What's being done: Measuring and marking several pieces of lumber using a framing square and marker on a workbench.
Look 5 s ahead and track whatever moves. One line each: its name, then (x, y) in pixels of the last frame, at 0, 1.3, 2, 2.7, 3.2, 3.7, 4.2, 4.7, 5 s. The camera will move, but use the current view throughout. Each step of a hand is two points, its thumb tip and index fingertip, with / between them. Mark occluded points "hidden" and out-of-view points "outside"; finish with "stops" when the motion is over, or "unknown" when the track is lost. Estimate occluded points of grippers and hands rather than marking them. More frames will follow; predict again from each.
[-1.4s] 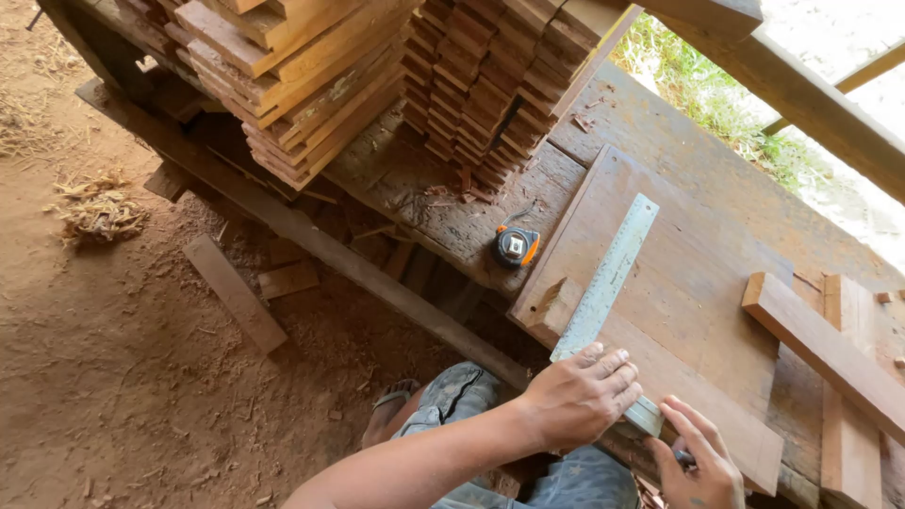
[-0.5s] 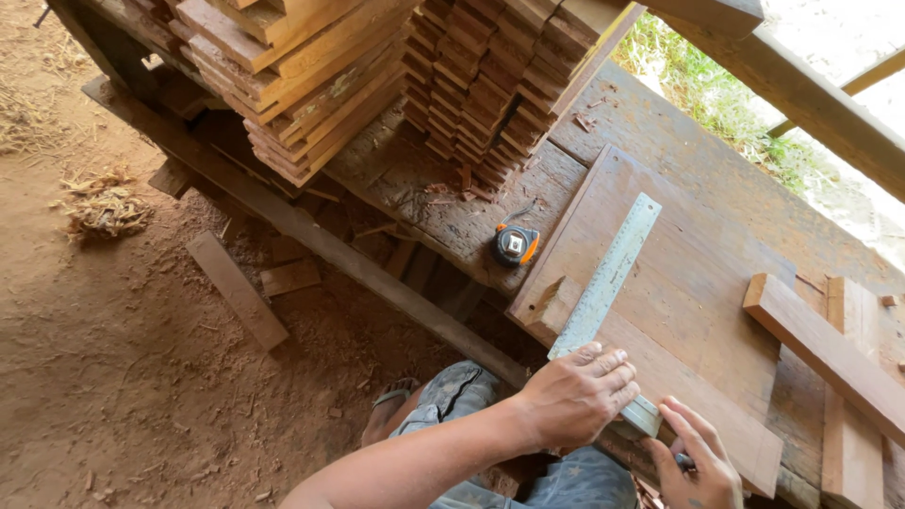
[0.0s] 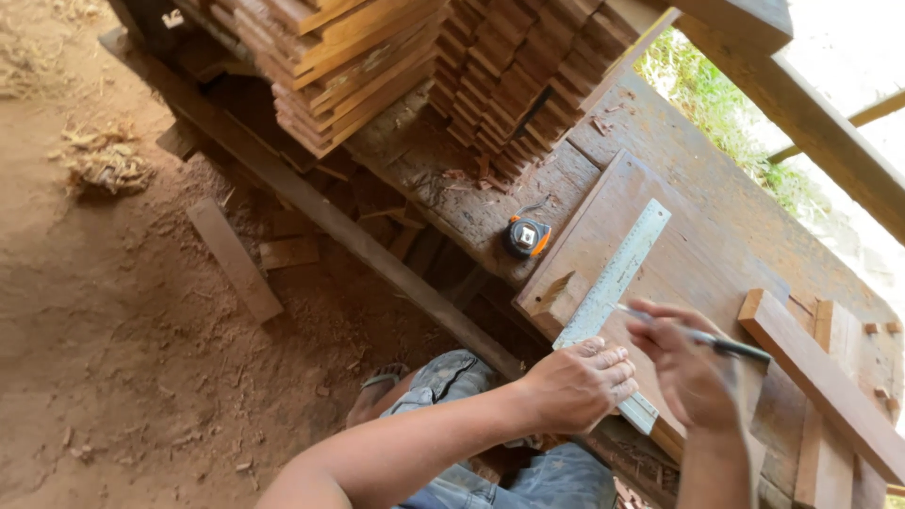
metal framing square: (604, 294) (601, 293) (611, 269) (606, 288) (600, 276) stops
pen with black cap: (696, 335) (632, 242) (599, 292) (675, 434) (663, 425) (661, 424) (660, 421) (721, 401) (649, 309)
left hand: (614, 400)/(629, 378) (614, 398)/(627, 376) (598, 386)/(577, 402) (617, 403)/(631, 372) (607, 386)/(623, 358) (604, 393)/(618, 357) (606, 388)/(616, 358) (607, 385)/(619, 355) (609, 380)/(608, 367)
right hand: (662, 324)/(659, 314) (607, 261)/(611, 263) (581, 303)/(588, 286) (640, 432)/(667, 408) (633, 420)/(650, 403) (633, 418)/(649, 403) (632, 416)/(649, 401) (691, 377)/(690, 366) (601, 313)/(600, 294)

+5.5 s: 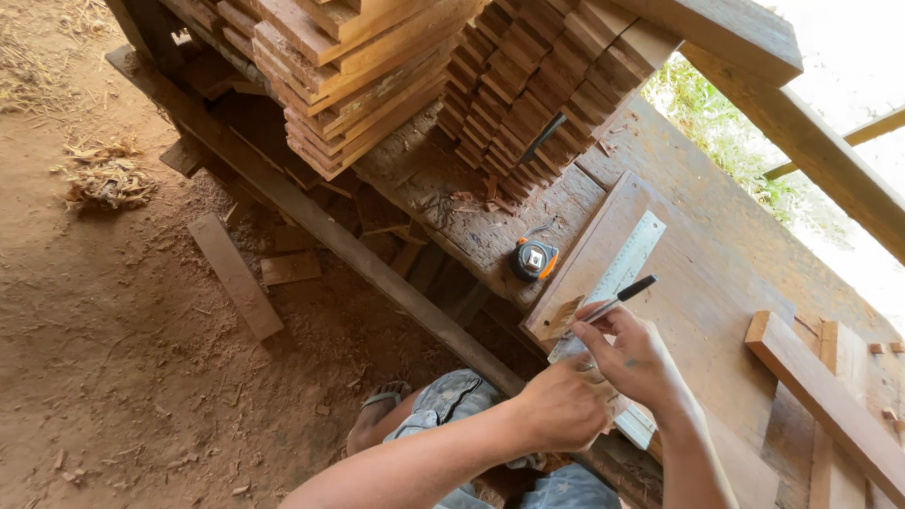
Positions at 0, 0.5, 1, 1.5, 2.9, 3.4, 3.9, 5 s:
metal framing square: (607, 290) (613, 285) (599, 322) (619, 303) hidden hidden outside outside
pen with black cap: (608, 305) (604, 300) (631, 265) (594, 343) hidden hidden hidden outside
thick wooden board with greenish face: (665, 403) (665, 403) (665, 403) (665, 403) (717, 429) (685, 404) outside (638, 411)
left hand: (609, 411)/(619, 397) (611, 415)/(628, 398) (622, 436)/(630, 411) (609, 427)/(595, 432) (673, 494)/(729, 398) (663, 479)/(736, 416) outside (580, 371)/(593, 369)
right hand: (578, 330)/(574, 319) (574, 329)/(574, 323) (603, 294)/(608, 289) (583, 335)/(587, 329) unknown

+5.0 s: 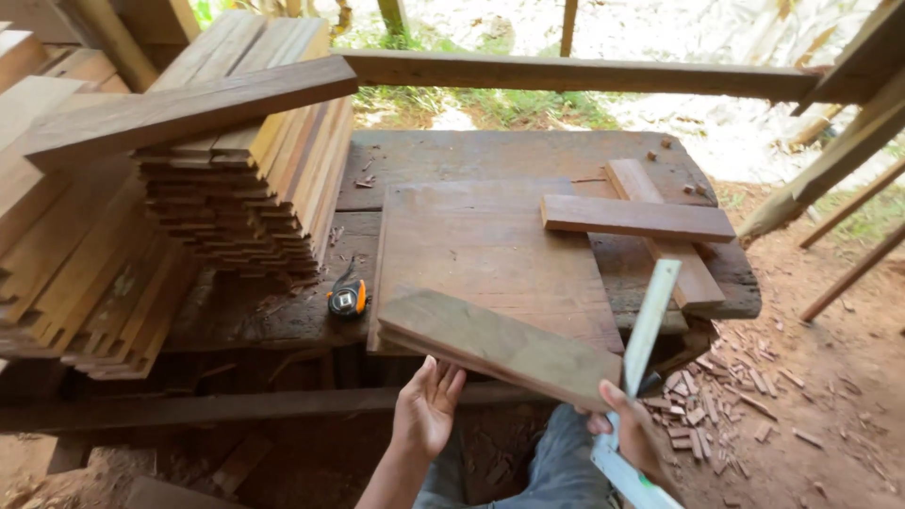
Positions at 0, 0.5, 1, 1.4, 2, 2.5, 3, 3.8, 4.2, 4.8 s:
metal framing square: (639, 351) (652, 375) outside (681, 474) (584, 346) (562, 313) (574, 302) stops
pen with black cap: (648, 385) (660, 388) outside outside (664, 445) (615, 412) (611, 386) (612, 389) (691, 436) (669, 359)
thick wooden board with greenish face: (498, 348) (497, 325) (481, 325) (482, 327) (472, 336) stops
left hand: (426, 363)/(443, 350) (497, 366)/(502, 285) (463, 347)/(480, 294) (473, 348)/(479, 291) (556, 471)/(574, 441) (550, 421)/(548, 343) (544, 385)/(577, 317) (552, 389)/(580, 321) (553, 386)/(579, 323) (561, 389)/(582, 324)
right hand: (606, 389)/(593, 384) (637, 387)/(605, 385) outside outside (635, 428)/(614, 412) (581, 403)/(575, 386) (581, 373)/(572, 361) (584, 374)/(570, 361) (690, 410)/(644, 383) (642, 337)/(646, 329)

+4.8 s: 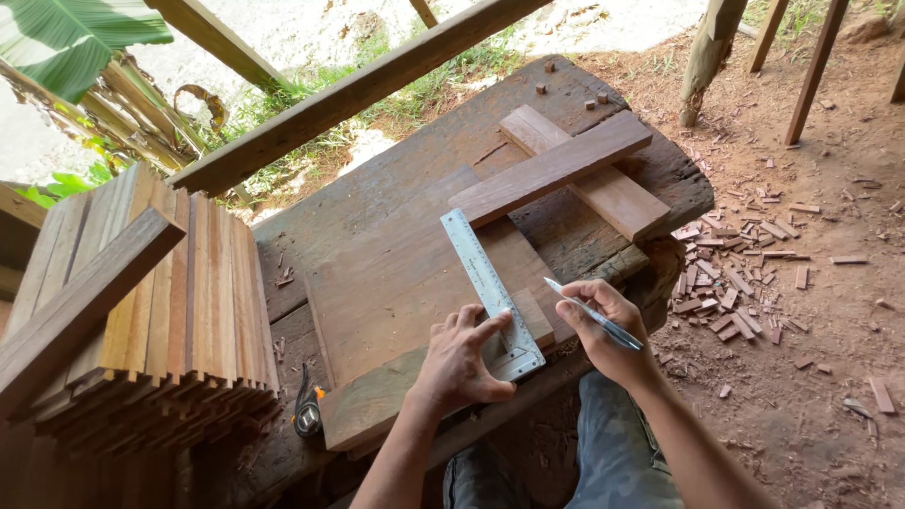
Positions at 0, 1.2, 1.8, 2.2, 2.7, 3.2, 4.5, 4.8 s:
metal framing square: (493, 297) (493, 299) (496, 299) (512, 288) stops
pen with black cap: (594, 314) (550, 297) (595, 358) (576, 373) (582, 369) (582, 371) (578, 294) (639, 368)
left hand: (511, 393)/(509, 314) (515, 395)/(509, 321) (508, 395)/(510, 315) (526, 385)/(526, 304) (530, 380)/(531, 300) stops
right hand: (559, 306)/(562, 295) (534, 295)/(530, 293) (572, 357)/(551, 354) (553, 360)/(542, 347) (555, 357)/(541, 340) (554, 358)/(541, 342) (547, 282)/(561, 309) (607, 364)/(611, 399)

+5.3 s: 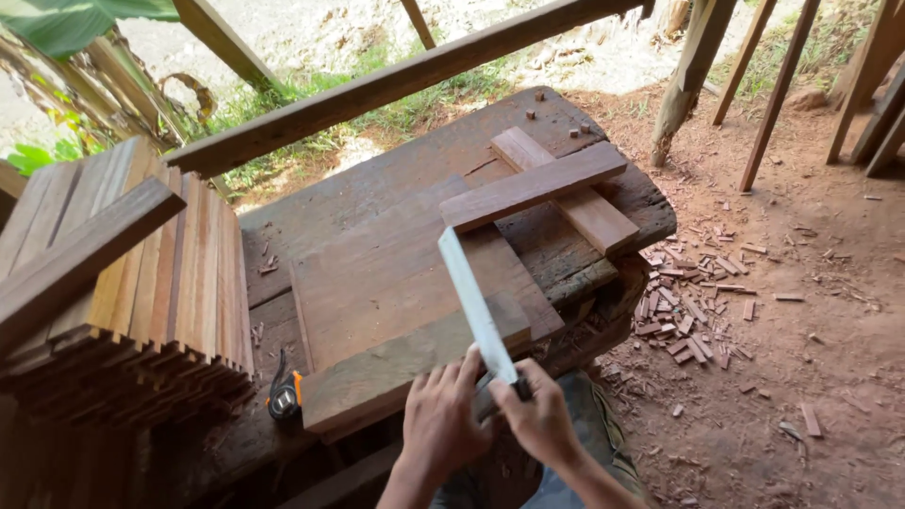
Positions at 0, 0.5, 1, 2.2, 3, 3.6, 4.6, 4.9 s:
metal framing square: (479, 320) (358, 388) (307, 405) (314, 376) (311, 389) (299, 395) (309, 416) (304, 415)
pen with black cap: (520, 387) (466, 474) (443, 424) (454, 391) (305, 381) (299, 394) (286, 363) (288, 361)
left hand: (477, 411)/(469, 345) (393, 442)/(391, 434) (378, 489)/(367, 468) (366, 435)/(362, 415) (398, 426)/(387, 415) (377, 440)/(385, 440) (379, 450)/(378, 439) (375, 453)/(378, 447)
right hand: (498, 388)/(496, 382) (467, 487)/(446, 436) (468, 415)/(417, 393) (451, 401)/(423, 376) (307, 405)/(303, 401) (304, 427)/(307, 417) (294, 387)/(296, 379) (294, 386)/(294, 379)

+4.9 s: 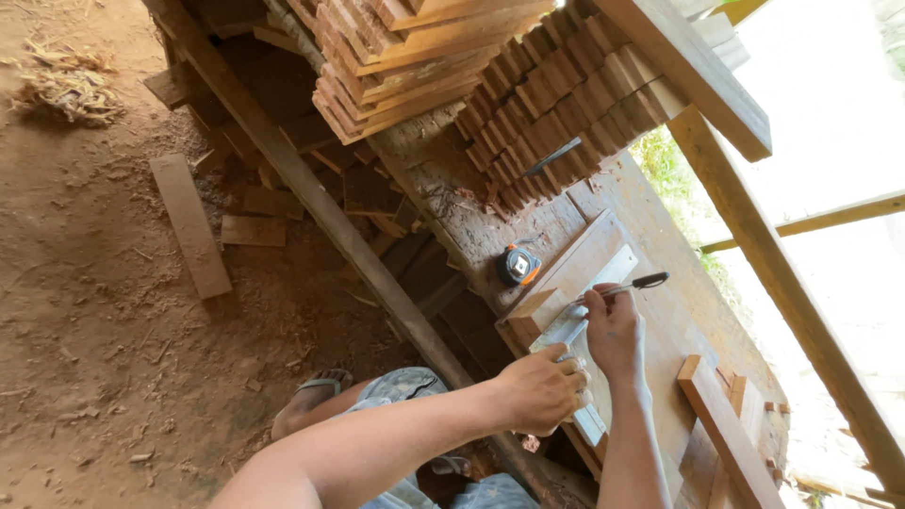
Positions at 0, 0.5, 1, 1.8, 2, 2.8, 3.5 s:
metal framing square: (574, 317) (585, 301) (579, 315) (574, 306) (575, 304) (580, 298) (584, 289)
pen with black cap: (622, 288) (570, 327) (616, 459) (614, 454) (613, 456) (613, 313) (591, 304)
left hand: (565, 405)/(564, 402) (562, 396)/(552, 406) (572, 406)/(578, 394) (568, 396)/(575, 384) (568, 395)/(575, 383) (567, 400)/(566, 389) (560, 398)/(565, 392)
right hand: (593, 296)/(594, 291) (545, 337)/(539, 338) (583, 452)/(608, 433) (587, 443)/(603, 431) (586, 442)/(603, 430) (580, 315)/(573, 305) (557, 315)/(556, 312)

